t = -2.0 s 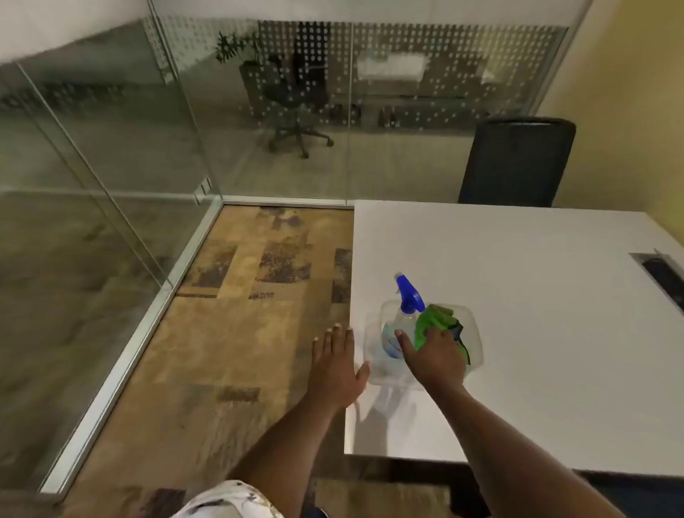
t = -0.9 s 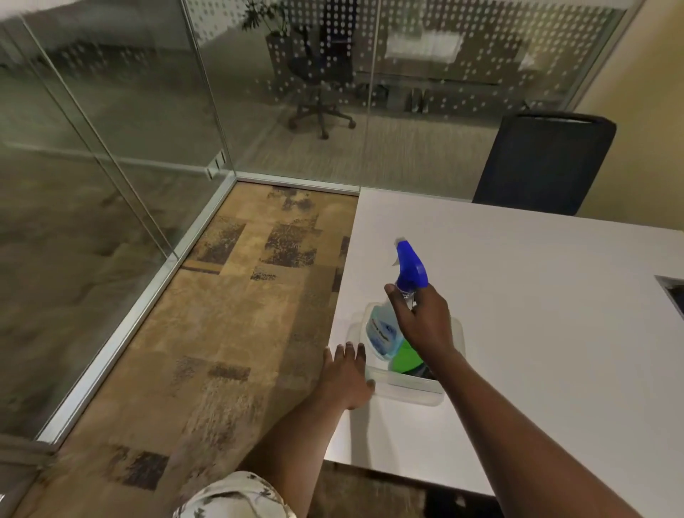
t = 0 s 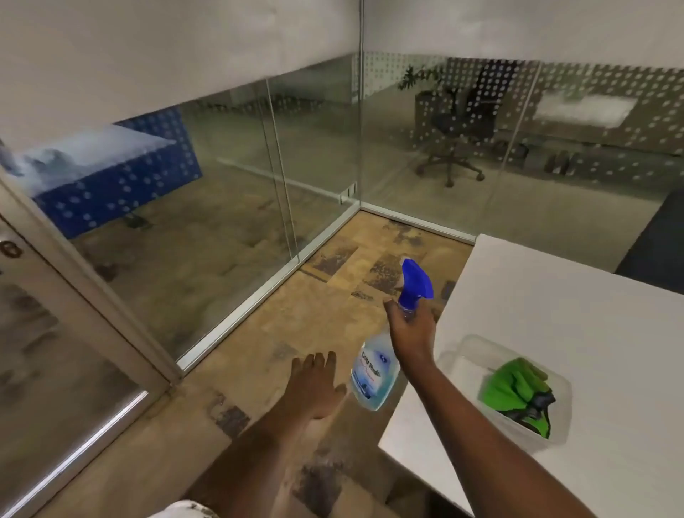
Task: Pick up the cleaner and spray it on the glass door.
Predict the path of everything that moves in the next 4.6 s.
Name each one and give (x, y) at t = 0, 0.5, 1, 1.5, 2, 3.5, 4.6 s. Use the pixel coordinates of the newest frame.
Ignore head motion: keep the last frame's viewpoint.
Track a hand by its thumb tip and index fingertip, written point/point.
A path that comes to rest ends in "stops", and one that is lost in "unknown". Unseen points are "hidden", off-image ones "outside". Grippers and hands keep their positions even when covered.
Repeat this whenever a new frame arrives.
spray bottle with blue trigger: (387, 344) (185, 422) outside outside outside outside outside
left hand: (344, 380)/(330, 347) (167, 415)/(148, 378) outside outside outside unknown
right hand: (389, 301)/(397, 300) (175, 369)/(178, 350) outside outside outside outside outside

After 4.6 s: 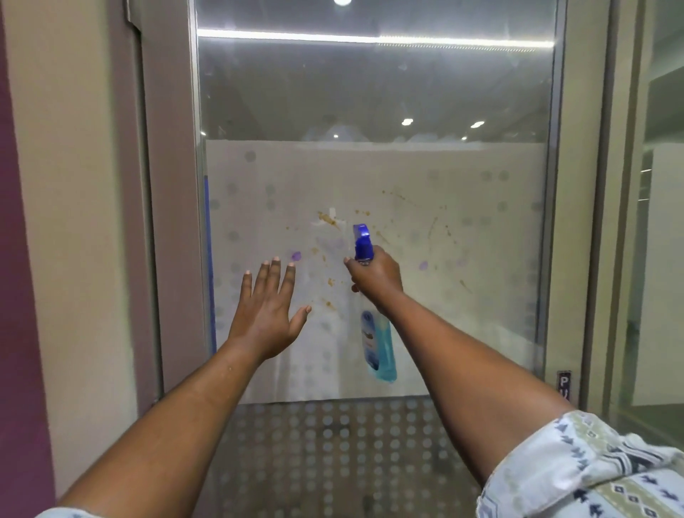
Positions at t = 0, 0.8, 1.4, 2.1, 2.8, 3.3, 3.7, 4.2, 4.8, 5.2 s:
spray bottle with blue trigger: (372, 312) (325, 354) (391, 343) (434, 398) (388, 474) outside outside outside hidden hidden
left hand: (306, 302)/(287, 261) (271, 329)/(251, 287) (311, 332)/(291, 291) (323, 358)/(304, 315) (338, 419)/(314, 372) (427, 493)/(393, 428) outside/(459, 505) outside unknown
right hand: (349, 258)/(357, 262) (301, 295)/(314, 293) (378, 284)/(390, 287) (410, 338)/(420, 342) (360, 404)/(371, 404) (441, 463)/(455, 468) outside outside unknown

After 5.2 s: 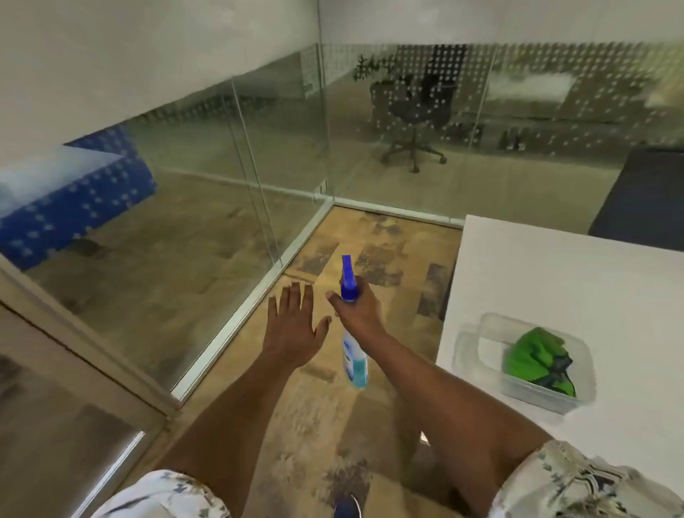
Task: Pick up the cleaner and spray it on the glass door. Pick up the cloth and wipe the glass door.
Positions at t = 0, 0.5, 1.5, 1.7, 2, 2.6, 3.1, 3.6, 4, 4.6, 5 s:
spray bottle with blue trigger: (353, 333) (439, 310) (477, 296) (479, 296) (480, 292) (480, 292) (480, 292) (480, 292) (480, 292) (480, 292) hidden
green and dark gray cloth: (540, 361) (540, 361) (540, 361) (540, 361) (540, 361) (544, 364) (542, 362) (538, 342) (485, 345) (223, 385) (53, 421)
left hand: (327, 313)/(307, 284) (423, 303)/(413, 275) (458, 340)/(447, 315) (464, 341)/(453, 316) (479, 347)/(467, 320) (488, 358)/(478, 327) (486, 360)/(479, 334) (519, 351)/(495, 311) (460, 333)/(463, 315) (207, 345)/(208, 350) outside
right hand: (327, 292)/(340, 285) (432, 270)/(443, 268) (468, 266)/(485, 268) (467, 267)/(494, 266) (498, 307)/(519, 307) (539, 367)/(536, 371) (533, 370)/(530, 370) (558, 326)/(549, 330) (511, 322)/(500, 331) (206, 379)/(228, 334) (36, 394)/(39, 390)

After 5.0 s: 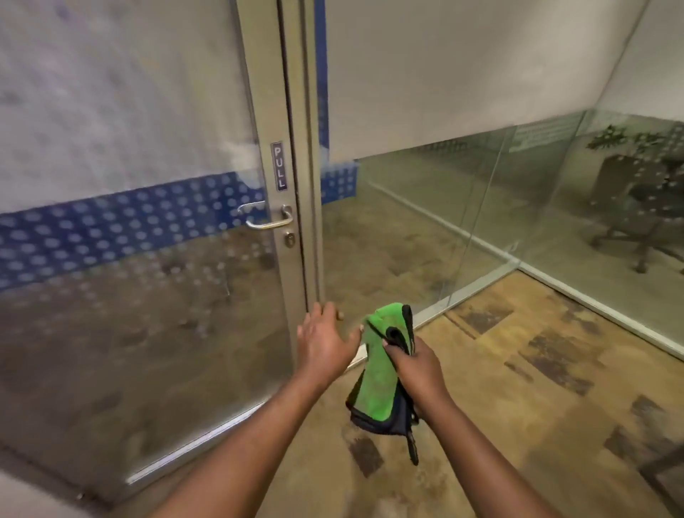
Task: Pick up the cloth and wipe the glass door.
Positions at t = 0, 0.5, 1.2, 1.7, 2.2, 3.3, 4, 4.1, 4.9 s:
green and dark gray cloth: (384, 371) (256, 312) (172, 259) (136, 177) (68, 175) outside outside outside outside
left hand: (362, 325)/(342, 320) (271, 303)/(275, 309) (199, 249)/(200, 251) (130, 194)/(133, 169) outside outside outside outside outside
right hand: (384, 343)/(385, 342) (282, 308)/(270, 315) (199, 246)/(210, 259) (172, 162)/(191, 178) (64, 169)/(106, 154) outside outside outside outside

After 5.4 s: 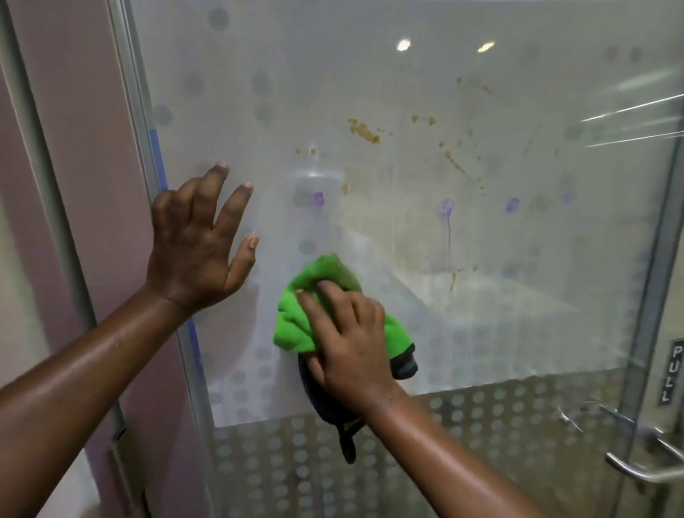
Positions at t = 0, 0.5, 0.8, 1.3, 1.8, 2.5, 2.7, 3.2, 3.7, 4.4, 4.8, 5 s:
green and dark gray cloth: (340, 333) (394, 314) (468, 340) (485, 348) (498, 339) (577, 288) (625, 228) (624, 207) (584, 209) (623, 154) (538, 173) (593, 119)
left hand: (250, 229)/(237, 181) (251, 229)/(236, 181) (252, 230)/(237, 180) (269, 233)/(239, 186) (279, 230)/(238, 188) stops
right hand: (311, 343)/(307, 289) (362, 314)/(372, 258) (437, 335)/(438, 290) (457, 347)/(458, 300) (465, 343)/(456, 293) (545, 282)/(550, 237) (616, 201)/(647, 175) (594, 191)/(612, 149) (531, 210)/(530, 166) (573, 153)/(566, 116) (489, 188)/(490, 129) (543, 125)/(543, 73)

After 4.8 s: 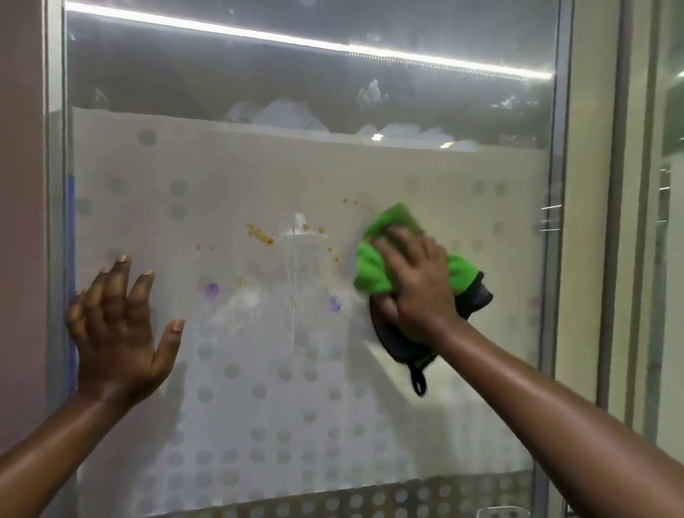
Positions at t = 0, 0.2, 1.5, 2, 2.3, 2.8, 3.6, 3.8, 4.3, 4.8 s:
green and dark gray cloth: (417, 280) (462, 239) (393, 266) (341, 320) (373, 194) (332, 224) (282, 219) (250, 375) (325, 243) (304, 344)
left hand: (175, 314)/(139, 271) (176, 315)/(139, 270) (176, 315)/(144, 272) (174, 315)/(142, 272) (176, 314)/(143, 271) (171, 314)/(143, 270) (158, 317)/(146, 270) (157, 316)/(145, 269) (163, 316)/(145, 268) (196, 325)/(182, 274)
right hand: (378, 288)/(378, 239) (426, 238)/(422, 198) (355, 271)/(341, 240) (316, 334)/(287, 302) (336, 190)/(336, 140) (300, 227)/(278, 202) (239, 232)/(227, 191) (209, 403)/(191, 369) (285, 251)/(291, 196) (276, 350)/(252, 317)

